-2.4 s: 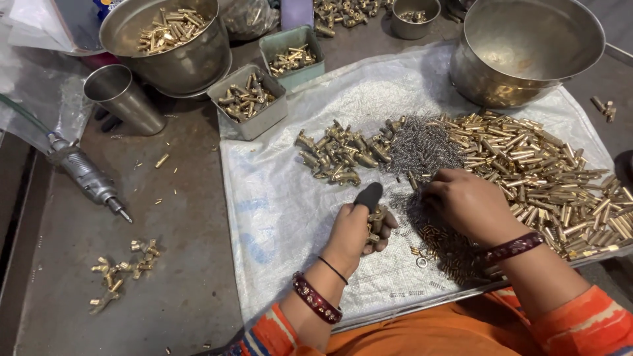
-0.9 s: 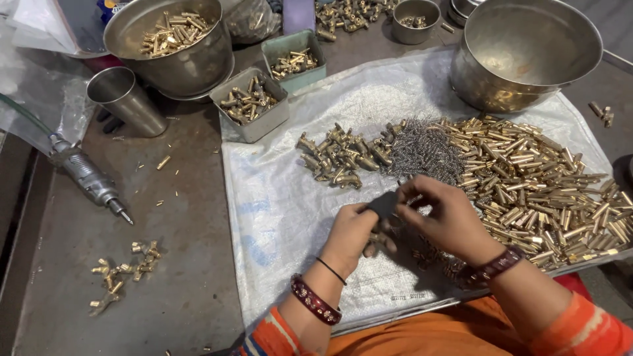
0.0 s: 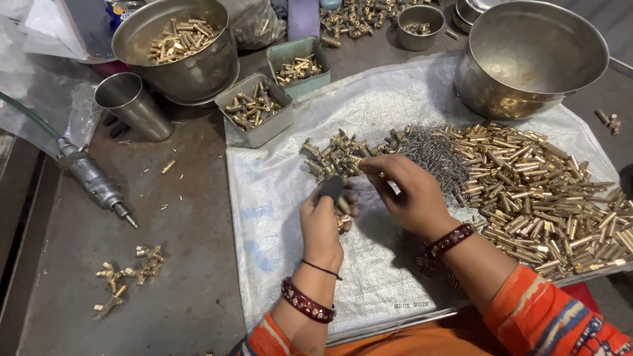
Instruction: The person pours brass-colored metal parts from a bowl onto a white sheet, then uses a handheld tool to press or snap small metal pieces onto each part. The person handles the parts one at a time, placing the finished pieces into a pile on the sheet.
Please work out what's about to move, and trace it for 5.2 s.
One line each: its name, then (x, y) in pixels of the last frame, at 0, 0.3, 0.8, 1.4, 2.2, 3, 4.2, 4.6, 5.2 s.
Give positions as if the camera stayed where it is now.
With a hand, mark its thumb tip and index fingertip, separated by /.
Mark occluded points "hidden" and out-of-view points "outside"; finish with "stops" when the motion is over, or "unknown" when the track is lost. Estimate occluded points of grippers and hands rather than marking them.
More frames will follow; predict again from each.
handful of brass fittings: (343, 208) (341, 208) (360, 202) (385, 213) (387, 237) (396, 236) (389, 260) (378, 239) (377, 241)
brass pin: hidden hidden hidden hidden (503, 166) (418, 226) hidden hidden hidden
left hand: (334, 184)/(350, 186) (337, 195)/(336, 172) (364, 211)/(368, 194) (386, 228)/(394, 209) (400, 247)/(408, 240) (400, 250)/(411, 232) (408, 243)/(417, 244) (387, 205)/(400, 227) (381, 205)/(398, 230)
right hand: (370, 184)/(363, 168) (357, 202)/(356, 187) (379, 196)/(372, 179) (419, 201)/(416, 192) (512, 175)/(519, 169) (435, 241)/(416, 216) (417, 243)/(416, 225) (440, 236)/(433, 223) (429, 227)/(428, 218)

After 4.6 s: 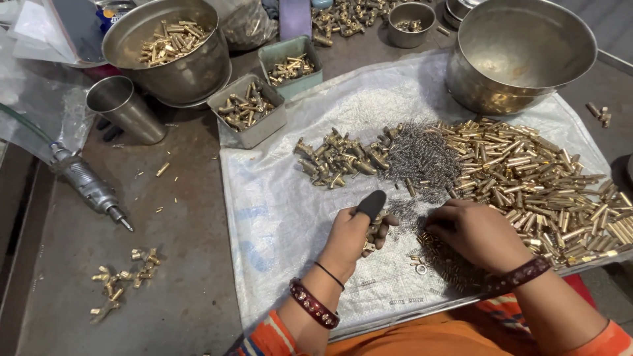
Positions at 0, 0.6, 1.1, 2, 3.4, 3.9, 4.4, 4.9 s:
flanged brass fitting: hidden hidden hidden (379, 170) (392, 216) (390, 225) (378, 206) (390, 213)
left hand: (381, 200)/(395, 223) (375, 201)/(392, 225) (378, 208)/(388, 223) (368, 205)/(379, 193) (390, 235)/(394, 218) (396, 237)/(402, 220) (376, 219)/(395, 201) (392, 226)/(406, 218)
right hand: (435, 231)/(428, 218) (423, 222)/(422, 213) (394, 231)/(393, 219) (387, 167)/(383, 154) (409, 218)/(404, 206) (407, 224)/(407, 215) (513, 189)/(527, 173) (514, 181)/(526, 175)

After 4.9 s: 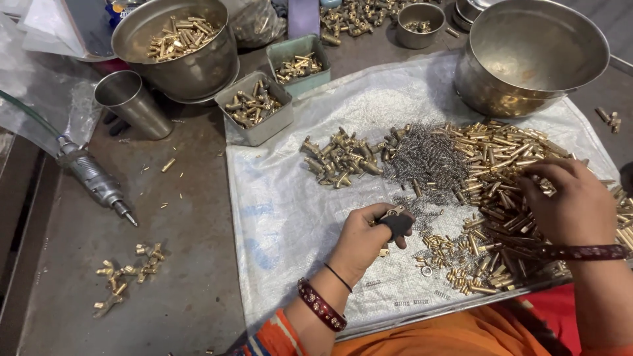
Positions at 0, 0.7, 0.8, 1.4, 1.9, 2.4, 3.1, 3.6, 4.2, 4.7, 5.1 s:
handful of brass fittings: (386, 232) (389, 227) (390, 227) (390, 234) (387, 250) (370, 221) (378, 227) (380, 235) (388, 238) (277, 221) (228, 238)
brass pin: hidden (422, 200) (417, 205) (411, 220) hidden hidden hidden hidden hidden hidden hidden
left hand: (395, 224)/(409, 217) (406, 230)/(413, 221) (406, 233)/(413, 222) (399, 246)/(410, 228) (402, 226)/(412, 230) (369, 190)/(385, 203) (376, 193)/(392, 211) (378, 205)/(394, 206) (389, 202)/(406, 223) (264, 205)/(275, 196) (184, 221)/(168, 218)
right hand: (518, 181)/(530, 175) (434, 210)/(423, 198) (433, 204)/(423, 192) (421, 220)/(411, 207) (422, 233)/(415, 208) (426, 261)/(418, 247) (409, 218)/(401, 208) (402, 218)/(400, 210) (428, 241)/(432, 227) (452, 240)/(451, 234) (448, 245)/(448, 234)

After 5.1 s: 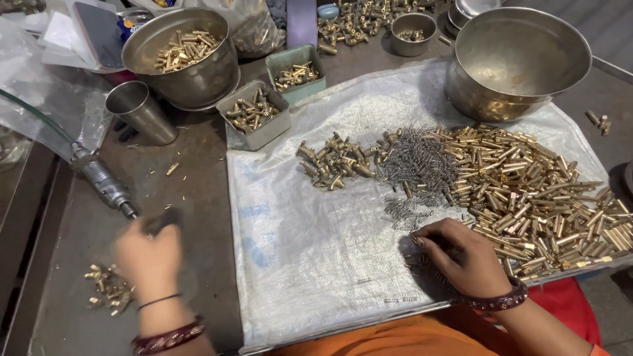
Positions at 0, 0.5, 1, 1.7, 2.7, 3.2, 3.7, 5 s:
handful of brass fittings: (207, 236) (138, 258) stops
handful of brass fittings: (316, 171) (315, 171) (351, 184) (382, 231) (380, 231) (385, 239) (388, 238) (358, 228)
left hand: (173, 220)/(159, 218) (303, 180)/(305, 168) (354, 200)/(360, 176) (388, 238)/(391, 222) (380, 243)/(396, 229) (386, 254)/(399, 237) (386, 255)/(399, 242) (355, 200)/(370, 225)
right hand: (425, 244)/(425, 234) (425, 240)/(426, 230) (375, 283)/(366, 268) (397, 226)/(395, 210) (485, 178)/(493, 165) (406, 229)/(397, 224) (403, 229)/(397, 226) (407, 261)/(406, 250)

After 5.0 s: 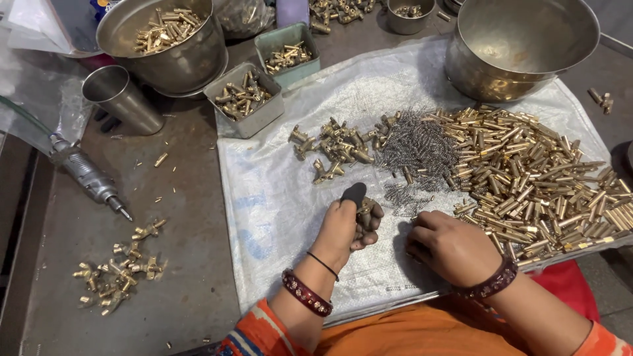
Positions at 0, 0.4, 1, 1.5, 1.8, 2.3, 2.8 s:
handful of brass fittings: (363, 219) (366, 220) (370, 223) (366, 217) (362, 211) (354, 206) (356, 205)
left hand: (359, 190)/(375, 215) (363, 191)/(378, 215) (362, 208)/(376, 218) (359, 191)/(375, 215) (355, 205)/(369, 212) (364, 203)/(368, 193) (359, 210)/(366, 193)
right hand: (413, 251)/(412, 240) (401, 219)/(397, 209) (385, 221)/(382, 209) (377, 197)/(378, 187) (360, 162)/(353, 147) (360, 169)/(352, 160) (369, 174)/(367, 160)

